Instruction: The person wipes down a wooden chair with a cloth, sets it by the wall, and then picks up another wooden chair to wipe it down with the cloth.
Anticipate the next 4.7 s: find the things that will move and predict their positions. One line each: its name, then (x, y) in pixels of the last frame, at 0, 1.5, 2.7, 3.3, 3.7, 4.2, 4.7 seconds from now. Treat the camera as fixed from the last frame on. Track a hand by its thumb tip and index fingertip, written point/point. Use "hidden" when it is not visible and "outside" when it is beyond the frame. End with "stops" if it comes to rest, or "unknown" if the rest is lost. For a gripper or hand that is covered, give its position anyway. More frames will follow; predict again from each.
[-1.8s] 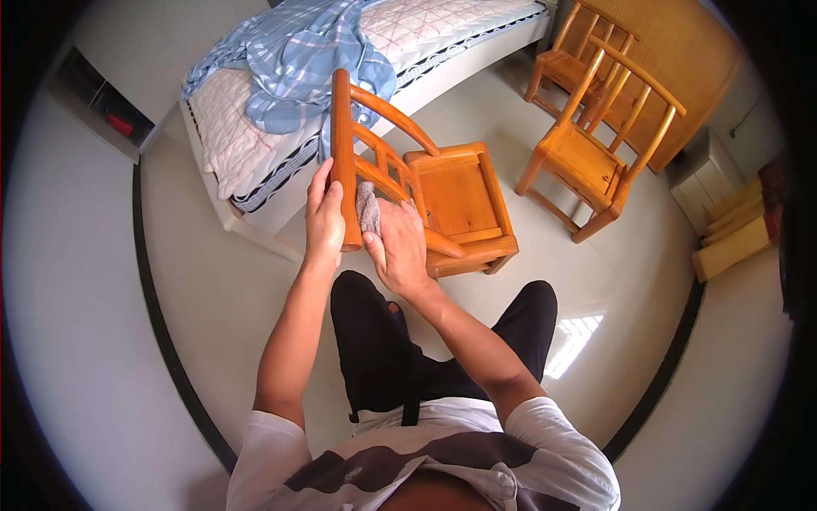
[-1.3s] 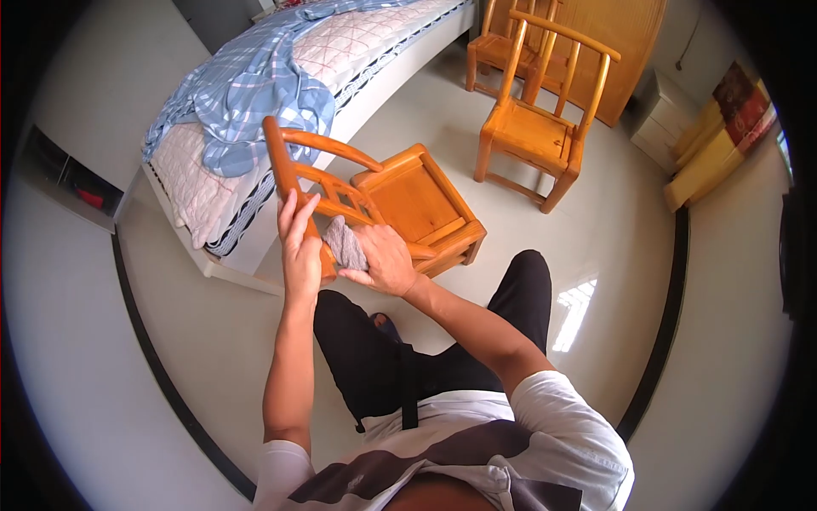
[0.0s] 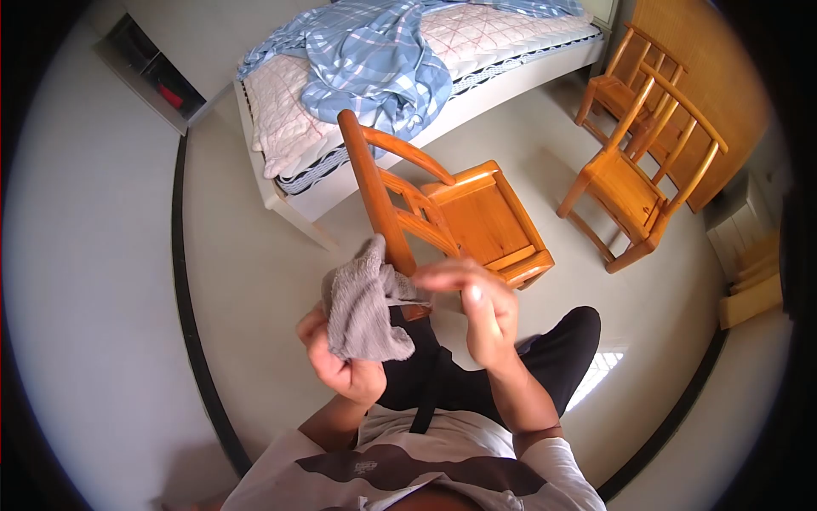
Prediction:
wooden chair with ladder-style back splat: (437, 227) (437, 218) (428, 230) (433, 223) (428, 222) (419, 225) (418, 226)
gray cleaning cloth: (364, 304) (409, 266) (398, 226) (349, 205) (318, 145) (364, 196) (393, 207)
left hand: (361, 344)/(335, 312) (422, 264)/(420, 254) (390, 199)/(385, 199) (346, 212)/(336, 191) (307, 148)/(324, 142) (372, 208)/(366, 195) (395, 225)/(398, 221)
right hand: (466, 292)/(424, 285) (423, 269)/(430, 267) (449, 270)/(441, 285) stops

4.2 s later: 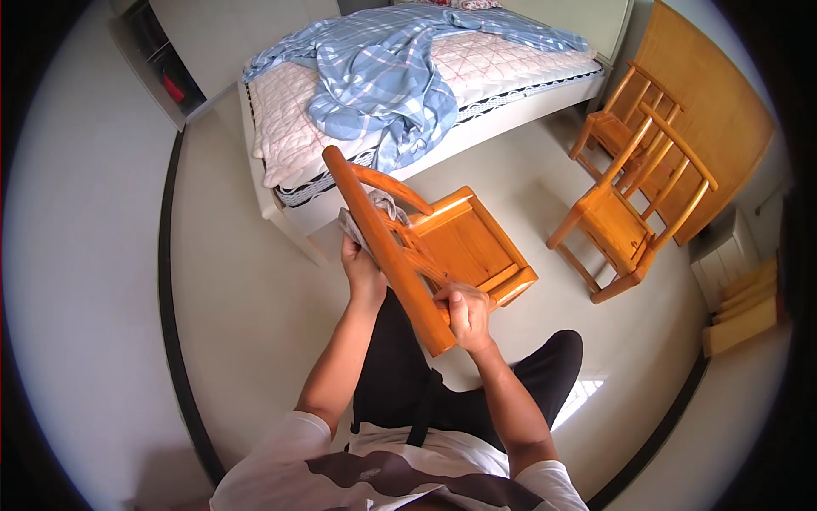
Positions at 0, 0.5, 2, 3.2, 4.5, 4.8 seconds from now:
wooden chair with ladder-style back splat: (424, 250) (423, 251) (461, 260) (485, 267) (483, 268) (479, 264)
gray cleaning cloth: (368, 217) (394, 230) (421, 278) (486, 277) (465, 316) (535, 329)
left hand: (376, 229)/(370, 216) (395, 247)/(398, 244) (435, 287)/(433, 276) (471, 297)/(480, 283) (466, 287)/(472, 276) (458, 279)/(464, 273)
right hand: (455, 290)/(441, 305) (452, 291)/(440, 304) (448, 294)/(437, 303) (495, 302)/(487, 292) (479, 314)/(475, 304) (535, 328)/(537, 318)

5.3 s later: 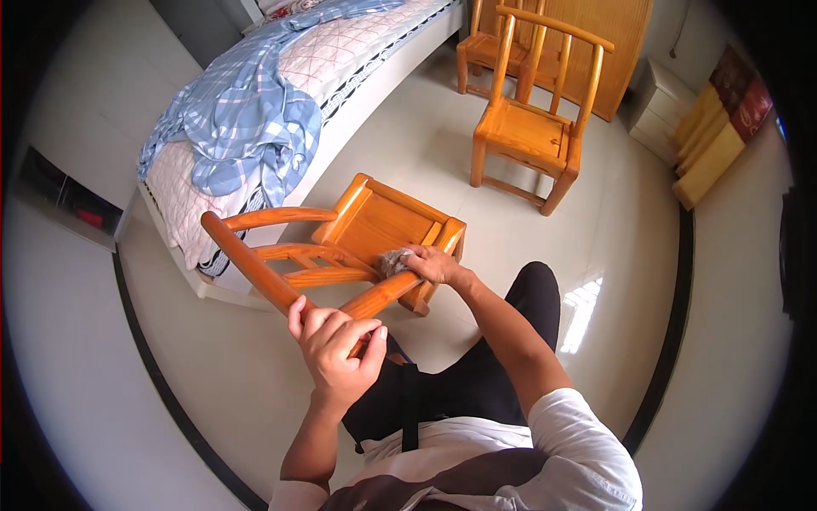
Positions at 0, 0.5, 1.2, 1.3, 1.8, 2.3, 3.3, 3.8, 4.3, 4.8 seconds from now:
wooden chair with ladder-style back splat: (352, 258) (361, 275) (392, 264) (380, 259) (385, 260) (411, 268) (394, 264) (384, 268) (390, 261) (396, 276)
gray cleaning cloth: (396, 263) (402, 304) (426, 303) (417, 261) (416, 221) (377, 236) (426, 240) (451, 247) (423, 226) (468, 247)
left hand: (375, 326)/(371, 330) (307, 369)/(305, 371) (319, 314)/(316, 275) (319, 300)/(316, 254) (317, 301)/(319, 263) (316, 298)/(319, 264) (312, 296)/(313, 266) stops
right hand: (403, 257)/(402, 258) (401, 307)/(402, 303) (439, 288)/(428, 288) (430, 252)/(418, 245) (418, 251)/(414, 231) (364, 264)/(361, 241) (428, 265)/(427, 252) (461, 258)/(453, 250) (442, 243)/(431, 238) (469, 285)/(466, 273)

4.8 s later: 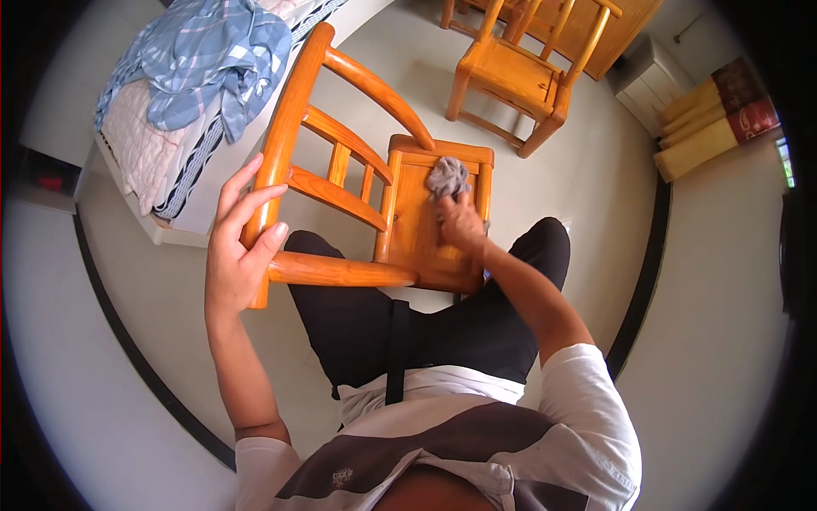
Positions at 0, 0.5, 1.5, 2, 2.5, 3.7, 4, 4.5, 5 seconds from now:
wooden chair with ladder-style back splat: (383, 202) (393, 203) (378, 199) (369, 184) (360, 162) (400, 192) (397, 193) (392, 194) (331, 201)
gray cleaning cloth: (447, 179) (429, 173) (452, 244) (352, 61) (335, 45) (331, 86) (501, 100) (478, 213) (424, 262)
left hand: (277, 227)/(284, 193) (278, 225)/(285, 191) (283, 229)/(285, 194) (285, 234)/(288, 196) (288, 236)/(288, 195) (279, 231)/(285, 195) (278, 230)/(282, 192) (236, 228)/(237, 181) (183, 218)/(174, 206)
right hand: (446, 219)/(443, 207) (447, 193)/(440, 184) (466, 256)/(456, 254) (363, 57)/(356, 28) (349, 76)/(356, 44) (360, 65)/(346, 49) (506, 99)/(513, 86) (484, 217)/(485, 207) (422, 278)/(433, 252)

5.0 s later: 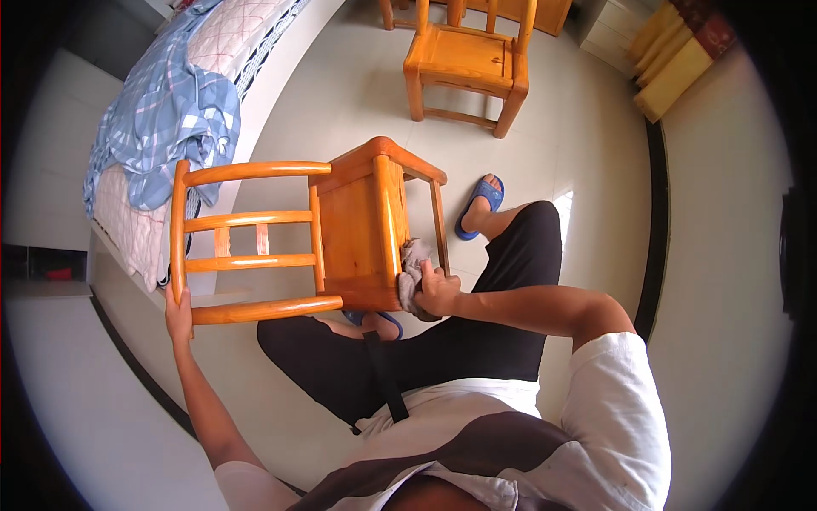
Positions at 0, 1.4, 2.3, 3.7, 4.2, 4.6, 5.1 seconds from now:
wooden chair with ladder-style back splat: (314, 238) (315, 238) (317, 239) (307, 235) (312, 224) (305, 229) (293, 228)
gray cleaning cloth: (414, 277) (417, 173) (438, 268) (387, 301) (396, 290) (412, 221) (377, 236)
left hand: (183, 289)/(172, 279) (188, 299)/(171, 285) (192, 298)/(174, 287) (201, 261)/(185, 217) (189, 263)/(175, 211) (200, 288)/(176, 238) (196, 280)/(173, 233)
right hand: (414, 294)/(421, 264) (415, 165)/(414, 168) (433, 273)/(442, 269) (398, 312)/(399, 306) (413, 296)/(412, 290) (422, 228)/(427, 212) (388, 231)/(405, 217)

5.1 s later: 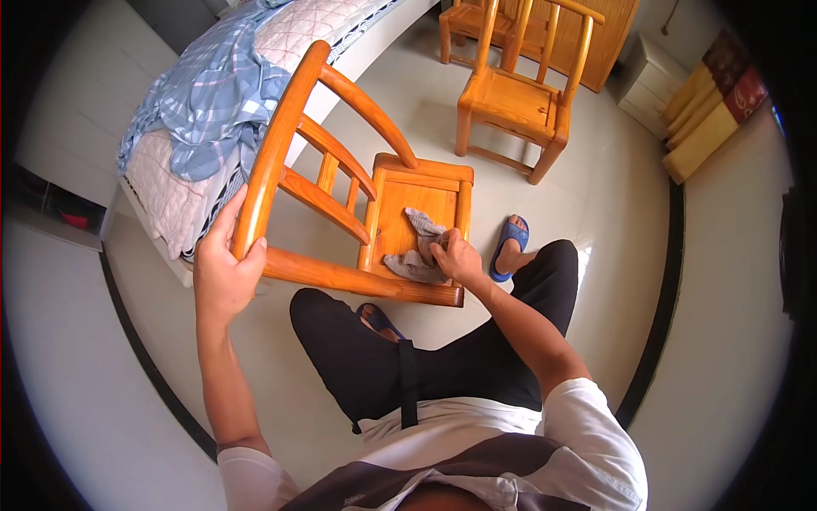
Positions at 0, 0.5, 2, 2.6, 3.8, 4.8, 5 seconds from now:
wooden chair with ladder-style back splat: (368, 215) (354, 210) (416, 213) (396, 244) (441, 246) (424, 234) (425, 236)
gray cleaning cloth: (420, 252) (415, 251) (417, 278) (442, 292) (584, 173) (483, 178) (483, 178)
left hand: (257, 241)/(245, 190) (242, 237)/(229, 196) (267, 164)/(267, 148) (230, 260)/(224, 246) (275, 288)/(264, 259) (260, 287)/(238, 270) (267, 290)/(243, 269)
right hand: (432, 248)/(449, 239) (430, 236)/(438, 228) (420, 288)/(429, 269) (490, 264)/(496, 254) (613, 148)/(609, 138) (481, 154)/(483, 150) (493, 168)/(480, 163)

